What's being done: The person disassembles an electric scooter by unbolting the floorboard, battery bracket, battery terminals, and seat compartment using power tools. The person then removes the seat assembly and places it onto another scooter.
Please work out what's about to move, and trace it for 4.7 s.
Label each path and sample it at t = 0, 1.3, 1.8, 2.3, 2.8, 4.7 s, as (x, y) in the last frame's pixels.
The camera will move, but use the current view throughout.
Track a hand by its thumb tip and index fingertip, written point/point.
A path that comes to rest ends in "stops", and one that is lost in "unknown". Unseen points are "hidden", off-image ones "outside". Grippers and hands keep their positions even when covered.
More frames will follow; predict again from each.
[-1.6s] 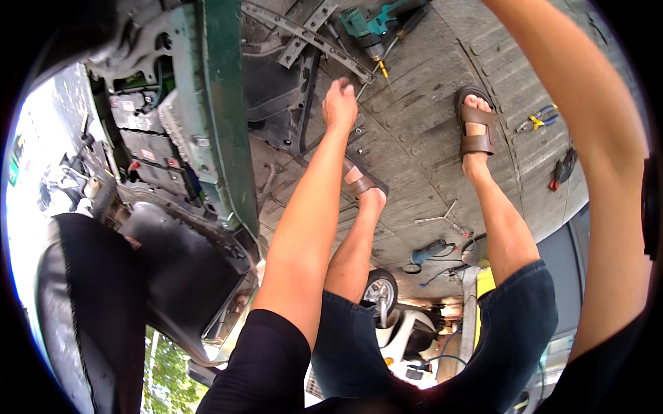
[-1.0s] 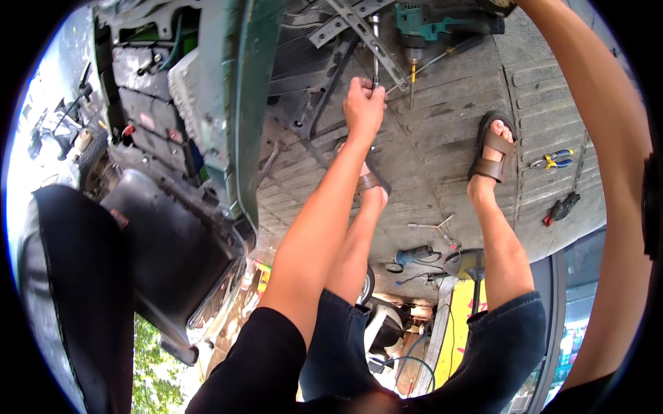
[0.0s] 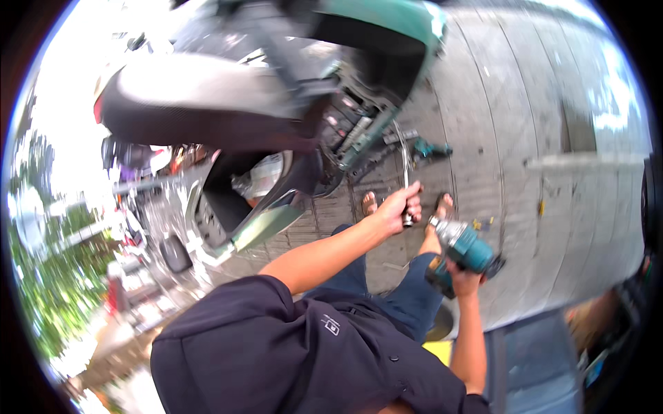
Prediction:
steel socket extension bar: (405, 171) (290, 162) hidden hidden hidden hidden
teal cordless impact wrench: (463, 255) (305, 187) (312, 160) (303, 154) (305, 155) (285, 128)
left hand: (416, 182)/(419, 190) (302, 155)/(309, 156) (312, 146)/(317, 148) (310, 147)/(315, 146) (313, 143)/(318, 142) (298, 126)/(300, 119)
right hand: (446, 259)/(455, 245) (298, 194)/(306, 182) (307, 170)/(315, 158) (299, 165)/(306, 158) (301, 165)/(309, 159) (284, 139)/(289, 133)

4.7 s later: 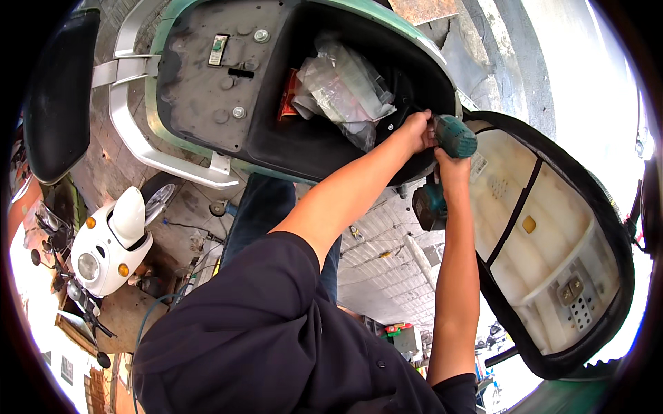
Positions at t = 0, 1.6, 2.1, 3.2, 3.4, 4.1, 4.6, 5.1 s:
steel socket extension bar: hidden (265, 125) (249, 118) (275, 48) (274, 36) (232, 34) (323, 65) (369, 183)
teal cordless impact wrench: (451, 150) (348, 297) (149, 288) (326, 272) (288, 193) (88, 109) (408, 218) (393, 270)
left hand: (424, 106)/(438, 115) (307, 120)/(337, 132) (261, 96)/(280, 95) (292, 34)/(310, 44) (287, 19)/(309, 25) (259, 108)/(265, 97) (271, 40)/(278, 27) (310, 73)/(316, 60)
right hand: (435, 145)/(439, 144) (370, 231)/(371, 216) (272, 242)/(262, 166) (371, 185)/(396, 167) (357, 136)/(384, 114) (315, 64)/(356, 35) (402, 173)/(400, 154) (386, 251)/(376, 241)

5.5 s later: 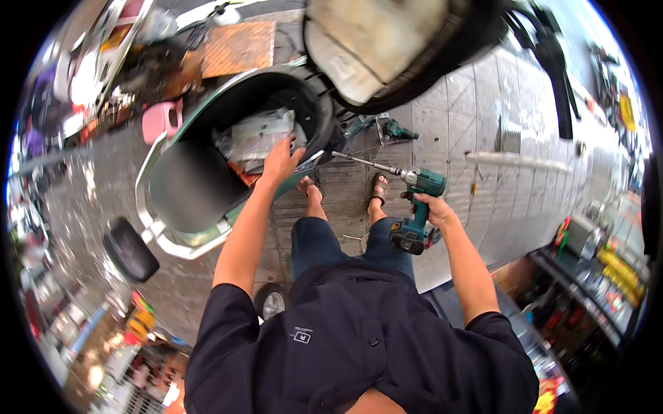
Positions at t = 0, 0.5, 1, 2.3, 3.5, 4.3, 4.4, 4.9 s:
steel socket extension bar: (366, 162) (404, 180) (383, 174) stops
teal cordless impact wrench: (422, 200) (426, 212) (408, 200) (405, 191) stops
teal cordless drill with yellow bit: (398, 131) (398, 131) (398, 131) (418, 186) (327, 137) (312, 111) (299, 109) (303, 103)
left hand: (300, 149)/(290, 140) (306, 145)/(292, 146) (292, 143)/(283, 150) (294, 147)/(279, 148) (340, 117)/(345, 116) (346, 120)/(347, 116) (348, 125)/(350, 118) (335, 123)/(340, 118)
right hand: (414, 195)/(409, 190) (422, 205)/(423, 202) (405, 195)/(406, 196) (410, 199)/(414, 198) (355, 155)/(378, 152) (350, 126)/(372, 113) (341, 120)/(358, 114) (341, 112)/(351, 110)

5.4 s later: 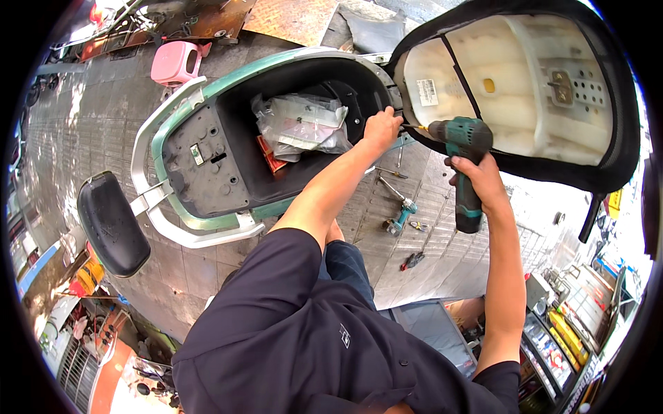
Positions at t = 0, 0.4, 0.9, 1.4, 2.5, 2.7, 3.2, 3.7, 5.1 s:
teal cordless drill with yellow bit: (465, 150) (446, 102) (444, 92) (442, 80) (435, 214) (401, 236) (366, 231) (367, 234) hidden
scooter seat with attached storage bin: (513, 91) (513, 91) (513, 91) (513, 91) (513, 91) (513, 91) (513, 91) (513, 91) (512, 70)
left hand: (395, 127)/(397, 123) (372, 102)/(365, 85) (379, 87)/(380, 73) (379, 83)/(377, 68) (378, 72)/(373, 69) (342, 94)/(337, 91) (305, 162)/(291, 160) (313, 163)/(294, 166) (191, 173)/(171, 174)
right hand: (457, 156)/(457, 148) (434, 104)/(434, 103) (432, 93)/(430, 91) (431, 84)/(433, 83) (430, 217)/(435, 204) (406, 240)/(422, 227) (375, 238)/(381, 237) (374, 239)/(378, 239) (601, 163)/(609, 144)

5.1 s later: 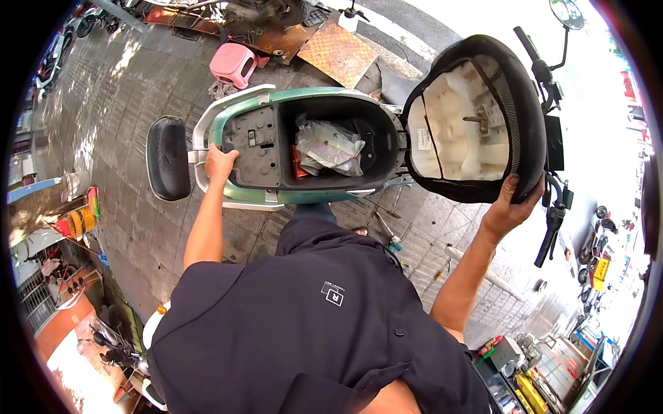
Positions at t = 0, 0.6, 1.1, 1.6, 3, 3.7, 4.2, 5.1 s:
scooter seat with attached storage bin: (468, 122) (465, 117) (525, 132) (555, 233) (440, 303) (395, 324) (338, 339) (378, 330)
left hand: (235, 152)/(217, 148) (225, 130)/(229, 130) (203, 122)/(209, 123) (193, 67)/(211, 45) (458, 265)/(461, 253) (443, 324)/(437, 307) (370, 353)/(372, 341) (398, 328)/(410, 321)
right hand: (520, 172)/(538, 167) (490, 163)/(526, 156) (598, 227)/(615, 218) unknown

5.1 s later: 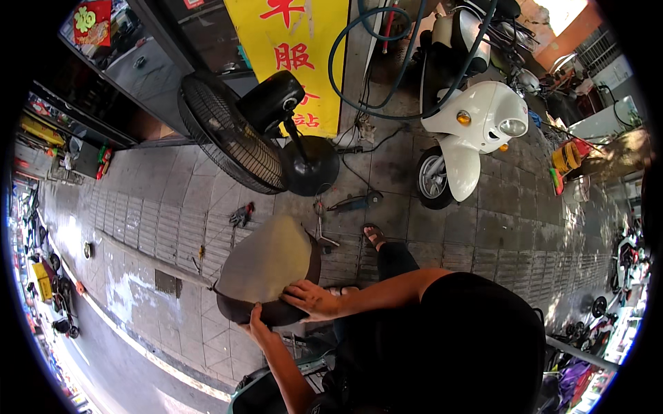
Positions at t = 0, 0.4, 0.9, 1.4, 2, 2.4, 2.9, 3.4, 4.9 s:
scooter seat with attached storage bin: (267, 267) (255, 302) (312, 288) (343, 252) (428, 214) (500, 202) (605, 178) (605, 154) (526, 65)
left hand: (258, 306)/(243, 306) (241, 338)/(218, 327) (274, 347)/(241, 314) (286, 301)/(265, 294) (358, 203)/(341, 188) (541, 151)/(516, 133) (608, 147)/(594, 134) (610, 127)/(599, 125) (499, 51)/(497, 56)
right hand: (303, 320)/(282, 295) (295, 309)/(300, 299) (366, 243)/(372, 250) (402, 202)/(391, 216) (493, 209)/(479, 212) (506, 253)/(496, 246) unknown

